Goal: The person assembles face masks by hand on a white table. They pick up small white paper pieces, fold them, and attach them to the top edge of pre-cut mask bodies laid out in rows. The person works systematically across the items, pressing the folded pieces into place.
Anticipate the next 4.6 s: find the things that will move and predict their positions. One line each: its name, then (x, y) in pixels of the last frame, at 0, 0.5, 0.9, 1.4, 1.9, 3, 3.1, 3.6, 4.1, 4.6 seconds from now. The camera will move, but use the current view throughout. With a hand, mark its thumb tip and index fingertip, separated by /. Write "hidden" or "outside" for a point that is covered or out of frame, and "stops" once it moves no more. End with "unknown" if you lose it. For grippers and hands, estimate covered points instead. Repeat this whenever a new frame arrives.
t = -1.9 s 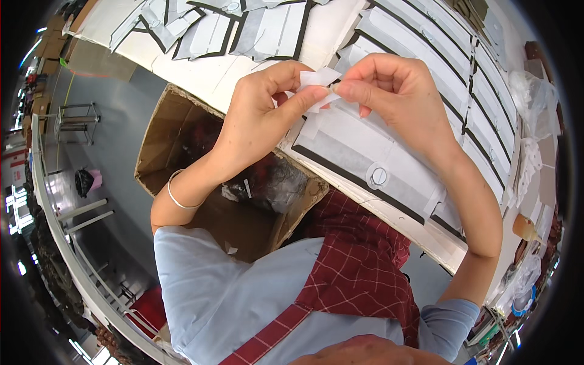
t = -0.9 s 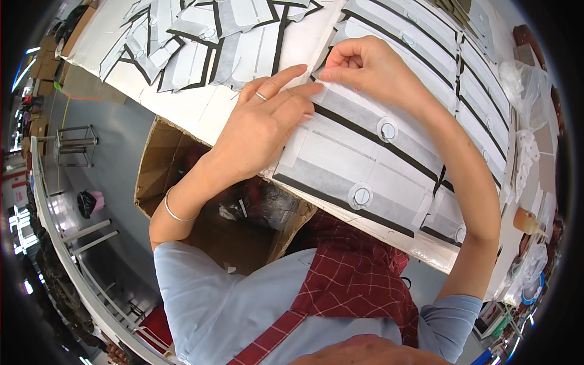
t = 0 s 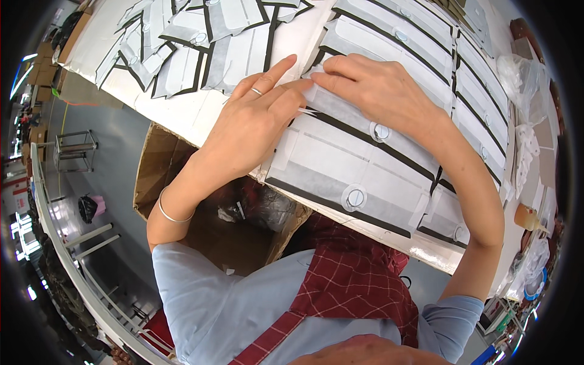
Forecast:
bunch of small white paper strips: (306, 111) (285, 72) (303, 70) (287, 47) (312, 38) (319, 28) (325, 28) (329, 8) outside (335, 19)
small white paper strip: hidden hidden (325, 58) (349, 59) (327, 40) hidden hidden (332, 34) stops
small white paper strip: hidden hidden hidden hidden hidden hidden (339, 27) (349, 10) (340, 7) (341, 6)
left hand: (288, 111)/(291, 107) (282, 88)/(282, 78) (317, 70)/(307, 80) (291, 34)/(297, 46) (308, 40)/(315, 33) (327, 34)/(322, 37) (334, 33)/(327, 41) outside/(329, 7) outside (333, 19)/(335, 14)
right hand: (344, 88)/(327, 77) (342, 92)/(329, 79) (329, 66)/(331, 66) (354, 48)/(355, 45) (332, 29)/(344, 33) (347, 30)/(338, 29) (344, 31)/(340, 34) (355, 1)/(356, 7) (341, 1)/(351, 7) (346, 2)/outside

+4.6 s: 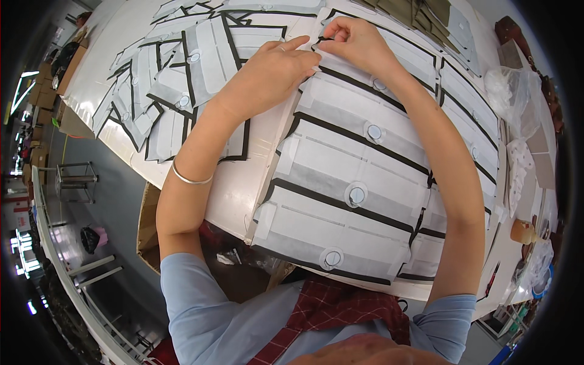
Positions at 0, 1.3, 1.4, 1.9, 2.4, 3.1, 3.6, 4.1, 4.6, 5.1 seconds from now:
bunch of small white paper strips: (313, 69) (304, 52) (300, 47) (313, 29) hidden hidden (324, 24) (309, 21) (312, 13) (312, 10)
small white paper strip: hidden (315, 51) (330, 39) (323, 28) (325, 30) (329, 29) (329, 31) (323, 28) stops
left hand: (311, 72)/(313, 63) (315, 55)/(302, 62) (309, 40)/(304, 55) (311, 27)/(313, 28) (318, 41)/(325, 32) (318, 39)/(321, 32) (324, 27)/(319, 34) (306, 9)/(310, 21) (308, 15)/(303, 15) (309, 19)/(311, 17)
right hand: (324, 46)/(330, 41) (322, 46)/(322, 49) (337, 27)/(340, 32) (325, 18)/(330, 23) (323, 18)/(329, 21) (355, 30)/(330, 20) (360, 36)/(327, 24) (355, 34)/(329, 21) (360, 36)/(326, 22) (362, 38)/(326, 23)

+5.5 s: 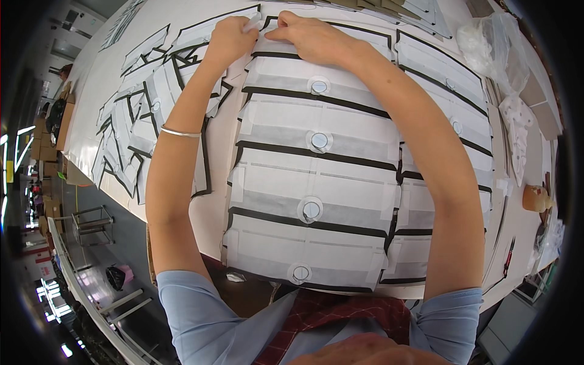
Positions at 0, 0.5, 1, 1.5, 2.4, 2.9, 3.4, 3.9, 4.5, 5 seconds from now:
bunch of small white paper strips: (252, 23) (261, 32) (264, 28) (254, 20) (254, 23) (252, 23) (239, 27) (273, 57) (470, 225) (440, 270)
small white paper strip: hidden hidden hidden hidden hidden hidden hidden hidden (480, 251) (462, 240)
left hand: (255, 31)/(247, 32) (256, 33)/(254, 30) (258, 31)/(253, 28) (253, 25)/(248, 24) (256, 28)/(247, 24) (256, 28)/(246, 26) (247, 32)/(241, 42) (305, 65)/(293, 73) (471, 233)/(464, 232) (431, 263)/(440, 263)
right hand: (304, 38)/(267, 37) (306, 40)/(265, 37) (305, 40)/(266, 38) (299, 41)/(265, 39) (299, 41)/(264, 37) (296, 41)/(265, 35) (306, 44)/(259, 42) (298, 45)/(303, 50) (487, 246)/(489, 245) (466, 232)/(468, 231)

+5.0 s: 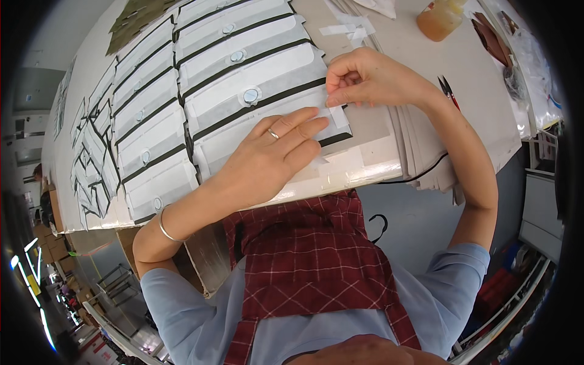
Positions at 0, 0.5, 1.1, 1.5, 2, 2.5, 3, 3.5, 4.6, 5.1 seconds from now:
bunch of small white paper strips: (318, 162) (324, 162) (320, 163) (298, 112) (284, 94) (266, 77) hidden hidden (271, 20) hidden
small white paper strip: (338, 115) (335, 115) (328, 105) (318, 113) stops
small white paper strip: hidden hidden hidden hidden (304, 95) (323, 78) (308, 68) (305, 71) stops
small white paper strip: hidden hidden hidden hidden hidden hidden hidden hidden (276, 20) (301, 19)
left hand: (296, 158)/(306, 152) (307, 159)/(312, 152) (303, 159)/(309, 153) (293, 121)/(292, 118) (299, 107)/(294, 109) (271, 76)/(275, 86) (277, 102)/(286, 102) (281, 106)/(289, 104) (289, 33)/outside (282, 27)/(275, 19)
right hand: (329, 102)/(342, 100) (325, 101)/(338, 100) (328, 106)/(340, 92) (329, 101)/(331, 83) (326, 93)/(323, 78) (325, 75)/(333, 71) (310, 66)/(320, 61) (304, 64)/(313, 54) (274, 23)/(278, 24) (295, 13)/(302, 17)

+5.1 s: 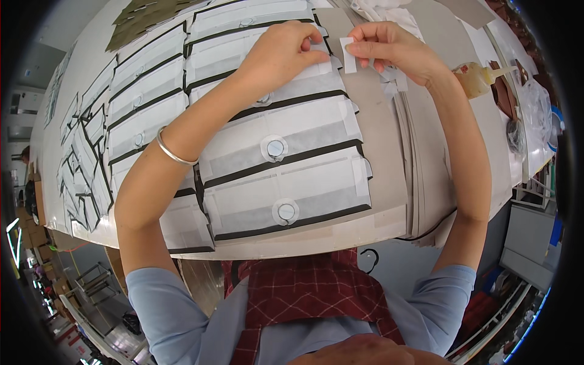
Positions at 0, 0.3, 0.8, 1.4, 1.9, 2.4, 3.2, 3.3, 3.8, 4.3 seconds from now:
small white paper strip: (349, 55) (339, 74) (334, 72) stops
left hand: (324, 57)/(315, 45) (321, 55)/(310, 48) (294, 84)/(324, 71) (297, 94)/(327, 81) (299, 87)/(327, 67) (297, 81)/(321, 57) (310, 136)/(349, 124) (311, 136)/(350, 124) (310, 128)/(351, 100) (330, 121)/(328, 51)
right hand: (347, 47)/(351, 52) (339, 70)/(346, 73) (332, 67)/(344, 73) (335, 62)/(339, 57) (328, 52)/(341, 67) (331, 55)/(334, 61) (366, 123)/(357, 89) (365, 125)/(356, 89) (366, 115)/(356, 90) (337, 108)/(341, 107)

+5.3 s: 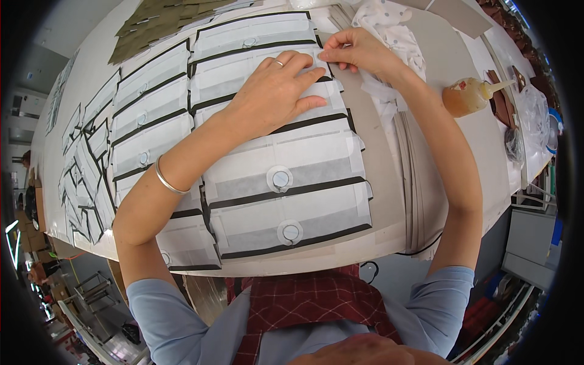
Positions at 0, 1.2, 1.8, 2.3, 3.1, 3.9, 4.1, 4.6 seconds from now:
small white paper strip: hidden (358, 46) (309, 29) (309, 31) (309, 29) (309, 29) hidden hidden
left hand: (319, 104)/(321, 74) (309, 68)/(300, 45) (301, 50)/(294, 35) (311, 57)/(308, 37) (310, 51)/(303, 36) (283, 65)/(286, 40) (204, 161)/(206, 119) (115, 152)/(109, 136)
right hand: (320, 56)/(328, 58) (354, 44)/(360, 46) (306, 22)/(314, 27) (306, 25)/(312, 29) (313, 20)/(320, 14) (323, 25)/(329, 4) (329, 34)/(330, 25) (177, 71)/(174, 56)

